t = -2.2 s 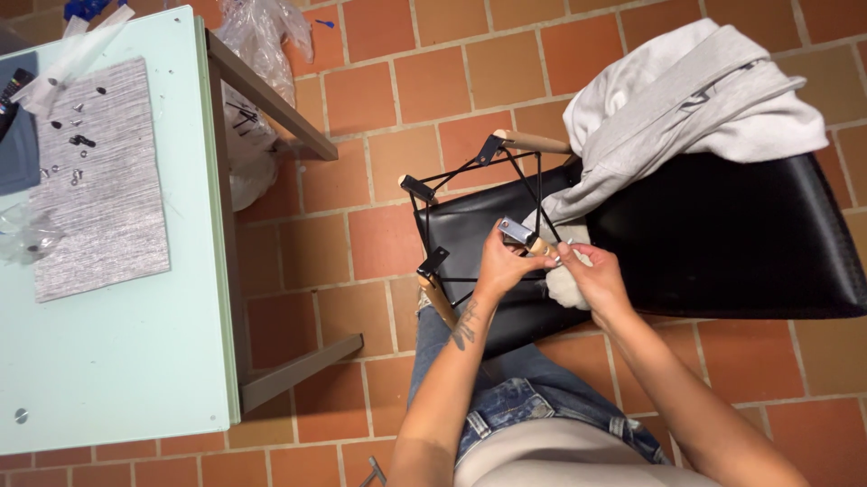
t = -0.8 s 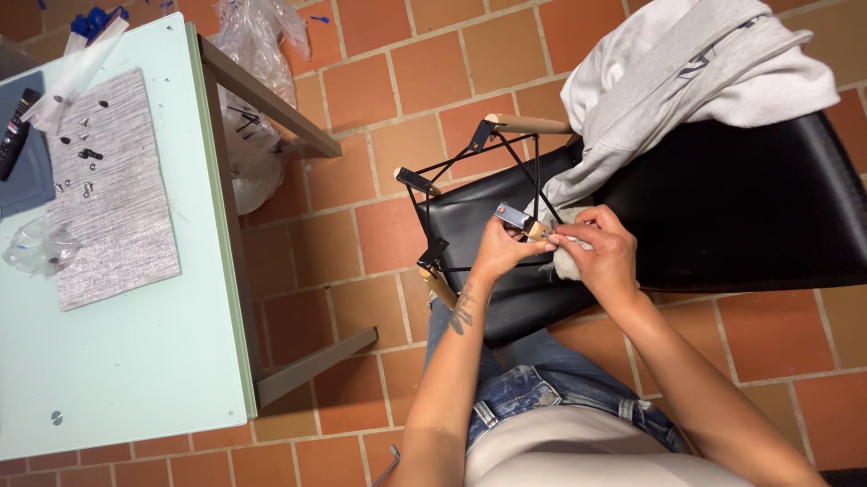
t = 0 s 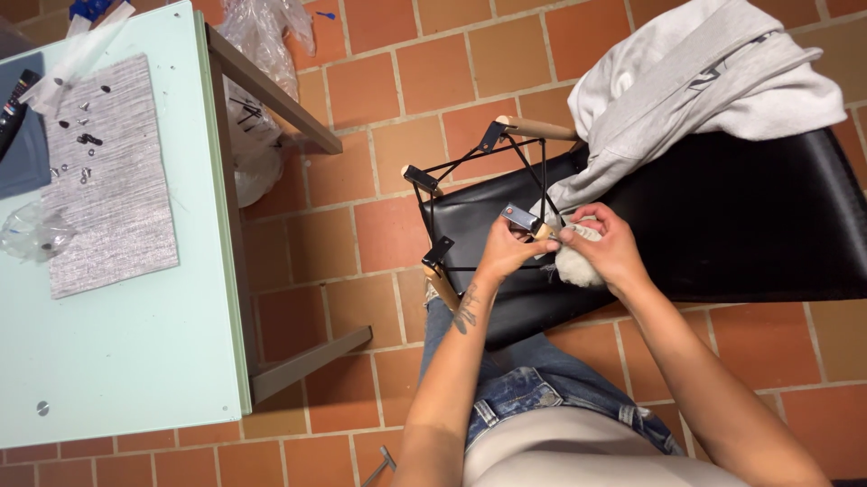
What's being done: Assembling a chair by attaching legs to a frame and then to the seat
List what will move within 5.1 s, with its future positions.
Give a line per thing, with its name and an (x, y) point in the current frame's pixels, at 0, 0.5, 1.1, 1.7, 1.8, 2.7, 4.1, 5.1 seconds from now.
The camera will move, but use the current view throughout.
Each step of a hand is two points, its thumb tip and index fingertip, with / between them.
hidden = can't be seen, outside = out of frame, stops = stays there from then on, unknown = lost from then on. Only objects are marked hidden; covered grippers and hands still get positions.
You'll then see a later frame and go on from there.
chair base with wooden legs and black metal braces: (488, 211) (491, 209) (491, 209) (492, 207) (490, 206) (486, 208) (503, 201) (509, 205)
beige rag: (577, 260) (603, 236) (571, 217) (568, 221) (572, 222) (550, 198) (590, 245) (586, 248)
left hand: (559, 248)/(532, 215) (560, 243)/(535, 214) (568, 239)/(542, 211) (572, 239)/(548, 211) (571, 240)/(550, 207) (577, 240)/(552, 209) (551, 202)/(557, 221) (568, 216)/(560, 242)
right hand: (560, 232)/(574, 215) (610, 236)/(626, 205) (562, 198)/(571, 191) (567, 228)/(557, 201) (561, 230)/(559, 200) (557, 205)/(562, 201) (587, 201)/(591, 227) (585, 231)/(592, 259)

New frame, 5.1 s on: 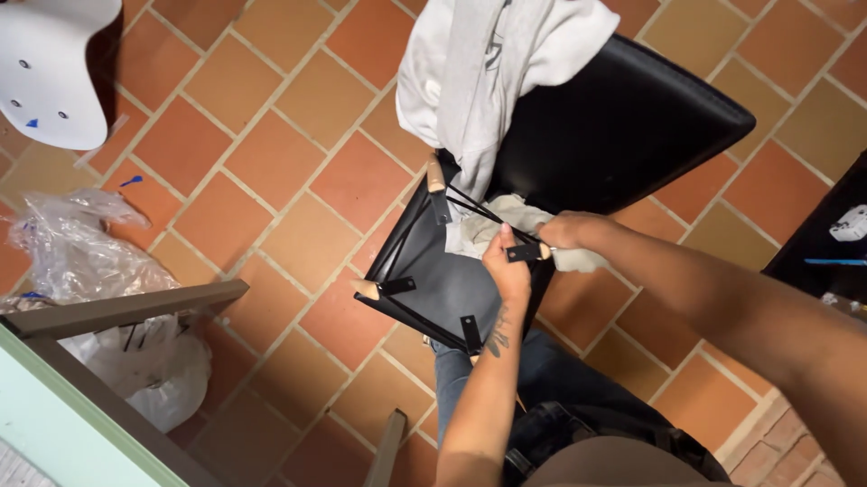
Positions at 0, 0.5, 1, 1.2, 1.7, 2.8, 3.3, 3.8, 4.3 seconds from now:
beige rag: (542, 233) (557, 244) (563, 246) (555, 233) (526, 219) (523, 216) (523, 215) (515, 205) (490, 219)
left hand: (504, 224)/(518, 251) (511, 228)/(525, 250) (508, 233)/(525, 250) (499, 231)/(517, 250) (493, 218)/(511, 244) (493, 218)/(512, 243) (495, 218)/(509, 244) (502, 206)/(516, 224) (482, 205)/(503, 232)
right hand: (529, 225)/(554, 233) (540, 228)/(552, 246) (535, 226)/(543, 267) (560, 228)/(563, 222) (555, 254)/(534, 224) (542, 249)/(553, 240) (544, 245)/(551, 241) (551, 225)/(534, 204) (554, 219)/(568, 204)

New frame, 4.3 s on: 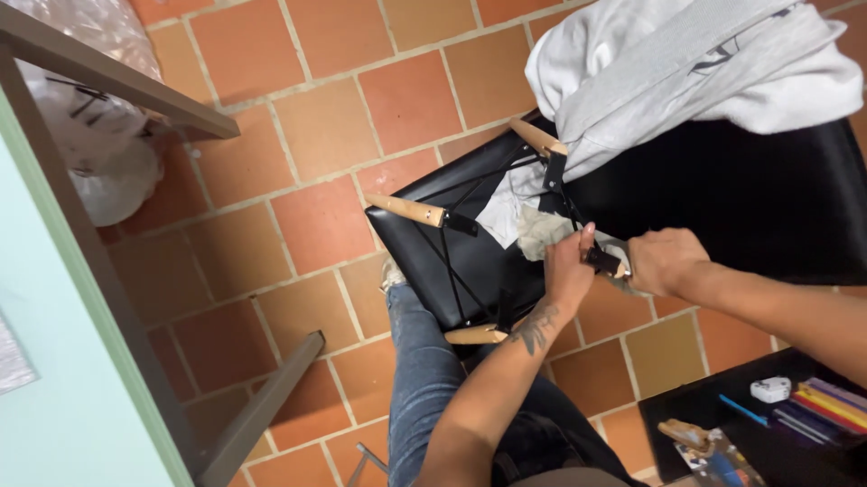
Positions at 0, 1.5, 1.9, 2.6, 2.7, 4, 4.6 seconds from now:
chair base with wooden legs and black metal braces: (504, 241) (504, 247) (504, 249) (494, 234) stops
beige rag: (562, 237) (590, 255) (593, 257) (605, 250) (606, 252) (602, 281) (640, 289)
small metal wrench: hidden hidden hidden (614, 270) (612, 269) (589, 252) hidden
left hand: (592, 224)/(586, 260) (587, 236)/(587, 259) (589, 238)/(583, 264) (523, 239)/(538, 261) (533, 240)/(543, 262) (567, 241)/(566, 251) (564, 242)/(563, 253)
right hand: (625, 277)/(643, 273) (614, 294)/(637, 300) (612, 297)/(635, 303) (631, 269)/(617, 218) (622, 276)/(610, 238) (587, 242)/(584, 249) (626, 260)/(619, 255)

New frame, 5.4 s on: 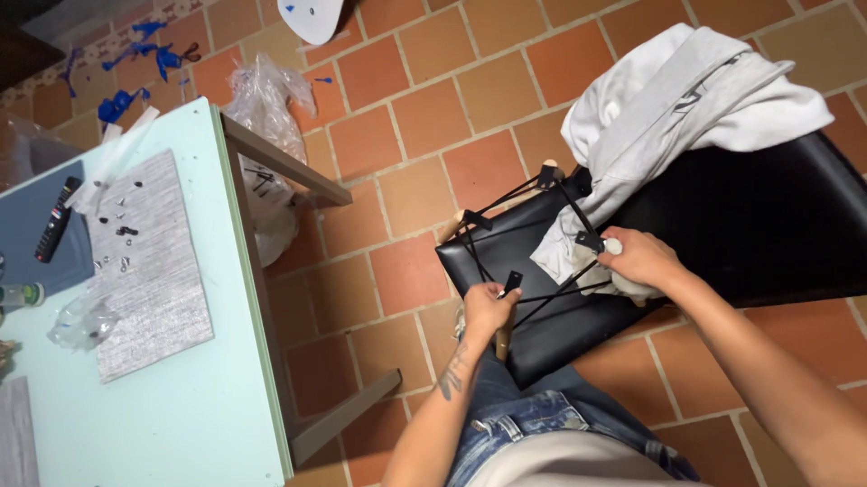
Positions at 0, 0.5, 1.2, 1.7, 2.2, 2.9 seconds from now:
chair base with wooden legs and black metal braces: (528, 243) (534, 249) (536, 277) (525, 275) (513, 294) (485, 325)
beige rag: (623, 277) (641, 296) (573, 387) (535, 389) (541, 393) (624, 393)
metal Allen key: (501, 294) (491, 311) (451, 270) (460, 240) hidden hidden
left hand: (517, 293)/(508, 297) (519, 307)/(508, 311) (469, 249)/(464, 266) (480, 233)/(468, 250) (484, 270)/(465, 273) (494, 300)/(486, 321)
right hand: (596, 256)/(598, 242) (615, 281)/(607, 256) (575, 372)/(582, 331) (537, 376)/(545, 338) (529, 389)/(523, 356) (625, 380)/(603, 349)

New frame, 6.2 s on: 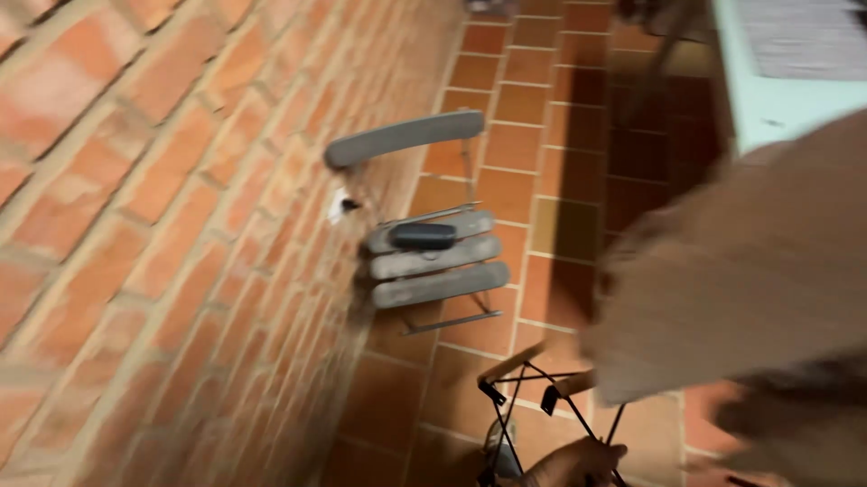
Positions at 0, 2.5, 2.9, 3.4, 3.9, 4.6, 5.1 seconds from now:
chair base with wooden legs and black metal braces: (549, 413) outside outside outside outside outside outside
beige rag: (793, 419) outside outside outside outside outside outside
left hand: (615, 443)/(608, 452) outside outside outside outside outside outside
right hand: (815, 147)/(781, 121) outside outside outside outside outside outside

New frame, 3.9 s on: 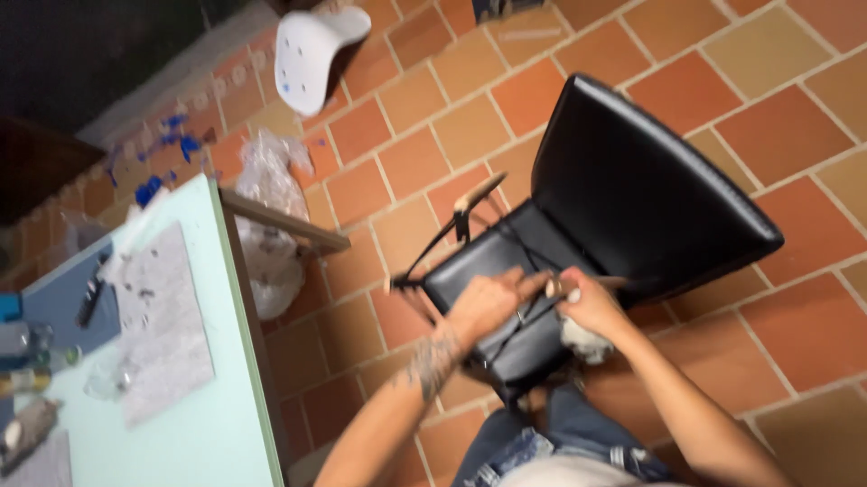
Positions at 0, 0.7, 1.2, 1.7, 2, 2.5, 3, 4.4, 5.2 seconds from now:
chair base with wooden legs and black metal braces: (488, 277) (475, 287) (479, 286) (484, 286) (483, 285) (454, 289) (7, 391) outside outside
beige rag: (585, 338) (544, 349) (546, 340) (553, 334) (565, 335) (550, 301) hidden (92, 410) outside
small metal wrench: hidden hidden hidden hidden hidden hidden hidden (39, 370) outside
left hand: (530, 300)/(543, 278) (502, 316)/(519, 303) (507, 310)/(515, 292) (460, 287)/(464, 286) (415, 307)/(398, 305) (371, 319)/(356, 313) outside outside outside
right hand: (555, 309)/(556, 281) (530, 330)/(538, 306) (529, 316)/(537, 294) (535, 319)/(542, 292) (554, 311)/(560, 288) (551, 273)/(540, 249) unknown

